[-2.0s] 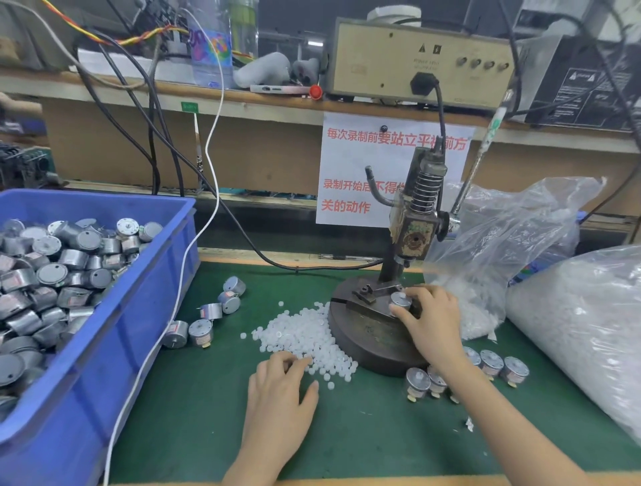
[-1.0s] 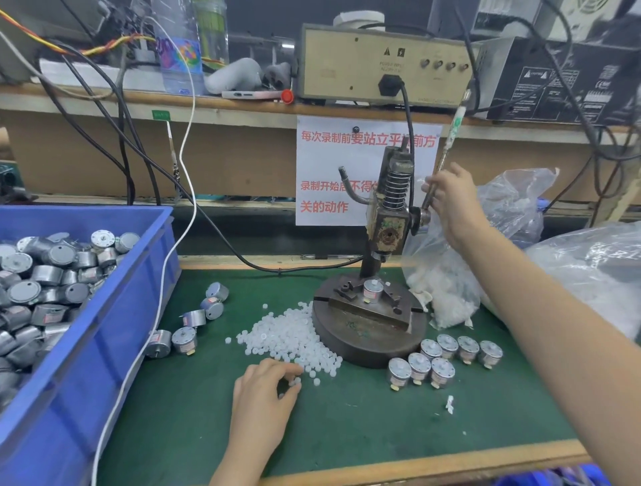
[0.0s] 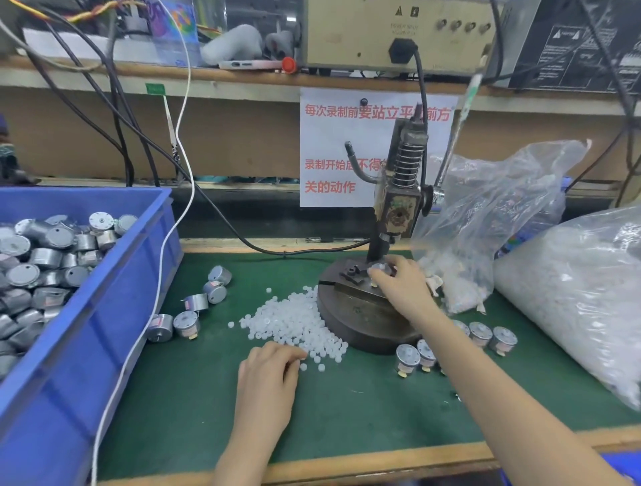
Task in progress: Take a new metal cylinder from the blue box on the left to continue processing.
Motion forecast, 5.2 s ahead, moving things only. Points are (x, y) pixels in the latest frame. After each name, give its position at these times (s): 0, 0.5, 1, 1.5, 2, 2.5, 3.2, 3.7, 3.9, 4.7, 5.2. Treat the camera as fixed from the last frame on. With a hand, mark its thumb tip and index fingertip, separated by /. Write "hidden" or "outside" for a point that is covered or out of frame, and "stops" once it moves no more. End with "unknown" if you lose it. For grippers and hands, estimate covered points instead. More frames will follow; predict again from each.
small metal cylinder motor: (379, 273) (371, 326) (384, 359) stops
small metal cylinder motor: (214, 293) (214, 293) (214, 293) (214, 293) (214, 289) (213, 286) (307, 332) (297, 357) (291, 360) (285, 364) (293, 354)
left hand: (295, 356)/(308, 350) (294, 358)/(309, 354) (295, 360)/(307, 356) (296, 356)/(288, 374) (270, 346)/(281, 344) (280, 349)/(287, 346) (293, 348)/(301, 333) (272, 353)/(284, 331) (271, 357)/(284, 333) (266, 356)/(278, 333) (256, 357)/(272, 339)
right hand: (371, 271)/(379, 265) (355, 332)/(357, 311) (371, 388)/(373, 355) (248, 307)/(247, 285) (224, 302)/(216, 289) (220, 292)/(219, 272) (302, 328)/(299, 317) (296, 344)/(290, 313) (290, 347)/(285, 314) (281, 354)/(277, 317) (276, 358)/(271, 332)

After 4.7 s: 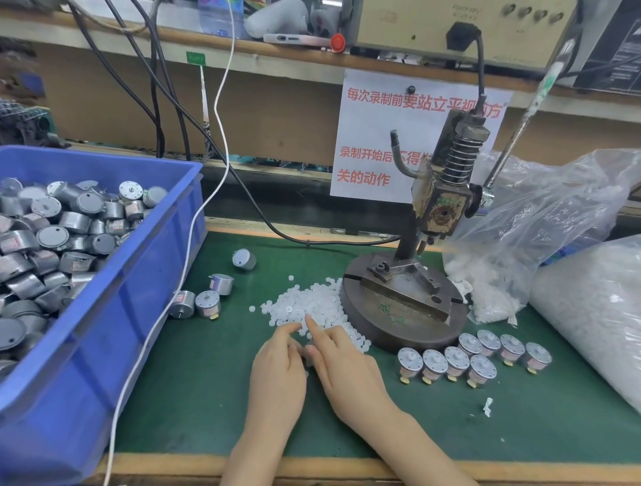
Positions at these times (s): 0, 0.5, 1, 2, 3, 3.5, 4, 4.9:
small metal cylinder motor: (307, 356) (316, 347) (324, 344) (319, 343) (413, 272) stops
metal press lever with green tape: (527, 117) (527, 117) (527, 117) (527, 117) (527, 117) (527, 117) (579, 141) (529, 114)
left hand: (287, 345)/(301, 323) (276, 345)/(295, 329) (302, 340)/(317, 332) (322, 346)/(319, 334) (299, 339)/(312, 331) (302, 345)/(319, 337) (316, 350)/(321, 331) (333, 358)/(334, 352)
right hand: (303, 345)/(301, 307) (298, 349)/(294, 321) (322, 333)/(317, 303) (321, 353)/(312, 315) (405, 279)/(420, 267) (493, 183)/(503, 169) (529, 145)/(535, 156) (429, 269)/(427, 256)

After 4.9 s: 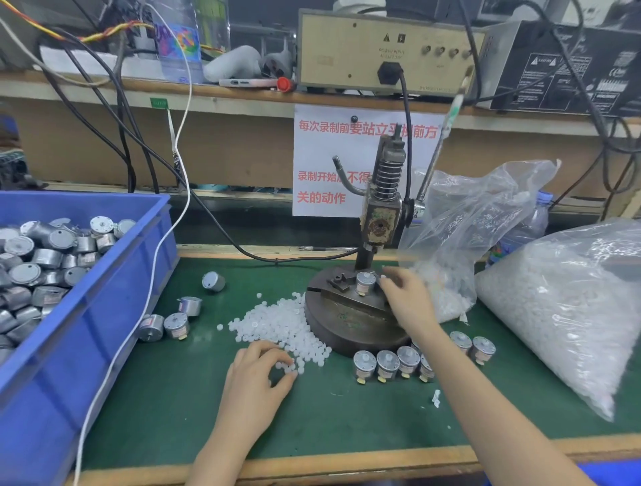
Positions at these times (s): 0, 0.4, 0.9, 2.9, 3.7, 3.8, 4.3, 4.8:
small metal cylinder motor: (365, 283) (358, 293) (341, 364) stops
small metal cylinder motor: (189, 306) (189, 306) (189, 306) (250, 300) (284, 363) (284, 363) (281, 367) (288, 361)
left hand: (295, 367)/(296, 360) (293, 367)/(291, 368) (294, 366)/(291, 366) (275, 365)/(280, 356) (262, 357)/(276, 350) (252, 353)/(270, 347) (244, 359)/(266, 348) (248, 362)/(271, 356)
right hand: (380, 276)/(380, 265) (348, 292)/(360, 285) (332, 379)/(346, 360) (243, 296)/(245, 281) (286, 356)/(283, 325) (286, 355)/(282, 325) (277, 370)/(275, 331) (267, 384)/(271, 336)

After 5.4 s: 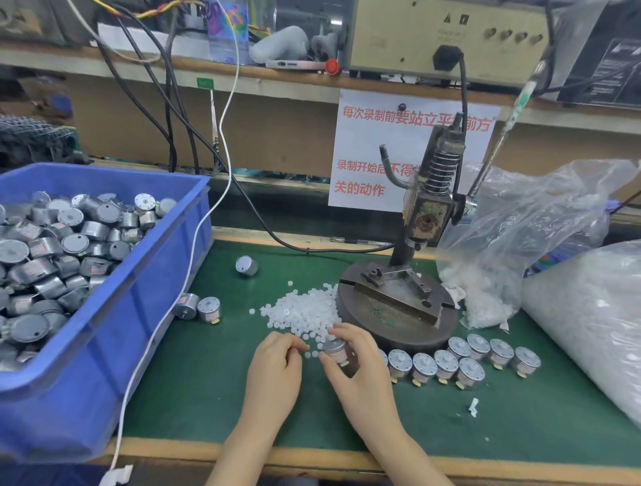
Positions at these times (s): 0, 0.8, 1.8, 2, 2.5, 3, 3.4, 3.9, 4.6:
small metal cylinder motor: (337, 351) (406, 279) (402, 280) (402, 280) (402, 280) (404, 279) (398, 279) (402, 288) (464, 394)
metal press lever with green tape: (506, 130) (506, 130) (506, 130) (506, 131) (551, 178) (501, 132) stops
left hand: (288, 348)/(307, 349) (290, 348)/(310, 352) (291, 350)/(313, 355) (293, 350)/(315, 355) (308, 358)/(319, 359) (316, 357)/(308, 361) (308, 354)/(304, 356) (308, 351)/(301, 357) (309, 347)/(302, 356)
right hand: (320, 355)/(324, 332) (393, 276)/(403, 269) (449, 251)/(456, 228) (487, 169)/(485, 149) (510, 176)/(520, 179) (421, 279)/(414, 264) (399, 282)/(395, 264) (393, 288)/(399, 267) (446, 402)/(448, 380)

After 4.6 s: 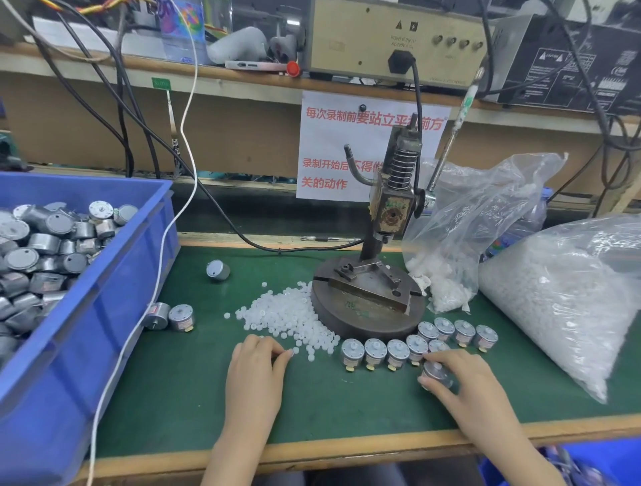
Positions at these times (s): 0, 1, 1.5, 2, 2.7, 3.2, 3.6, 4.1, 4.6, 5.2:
small metal cylinder motor: (181, 318) (181, 318) (181, 316) (242, 293) (300, 327) (289, 348) (287, 358) (283, 359) (279, 361) (290, 350)
left hand: (288, 345)/(282, 355) (269, 379)/(275, 370) unknown
right hand: (419, 383)/(420, 362) (191, 314)/(192, 285) (177, 324)/(193, 302) (225, 301)/(237, 290) (286, 327)/(297, 317) (288, 335)/(283, 308) (288, 343)/(279, 315) (277, 348)/(271, 318) (267, 361)/(262, 325) (273, 354)/(277, 330)

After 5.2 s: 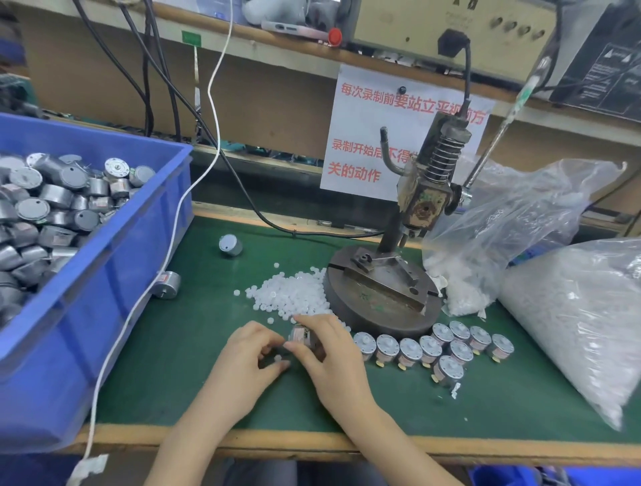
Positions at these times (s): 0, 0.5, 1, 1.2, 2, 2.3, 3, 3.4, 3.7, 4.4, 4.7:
small metal cylinder motor: (302, 337) (312, 329) (387, 278) (391, 265) (392, 266) (392, 266) (392, 266) (392, 266) (392, 266) (389, 345) (407, 364)
metal press lever with green tape: (507, 124) (507, 124) (507, 124) (507, 124) (507, 124) (510, 126) (557, 172) (564, 120) stops
left hand: (288, 357)/(291, 348) (280, 344)/(276, 346) (273, 335)/(280, 334) (274, 335)/(281, 334) (273, 341)/(281, 342) (273, 343)/(284, 345) (275, 340)/(283, 342) (272, 343)/(281, 342) (273, 343)/(282, 340) (270, 338)/(279, 341) (271, 338)/(278, 343)
right hand: (283, 338)/(290, 314) (297, 336)/(305, 303) (370, 279)/(384, 259) (376, 264)/(391, 251) (397, 254)/(416, 235) (466, 203)/(470, 177) (509, 167)/(515, 178) (489, 201)/(502, 176) (397, 256)/(405, 253) (373, 355)/(375, 330) (385, 378)/(390, 344)

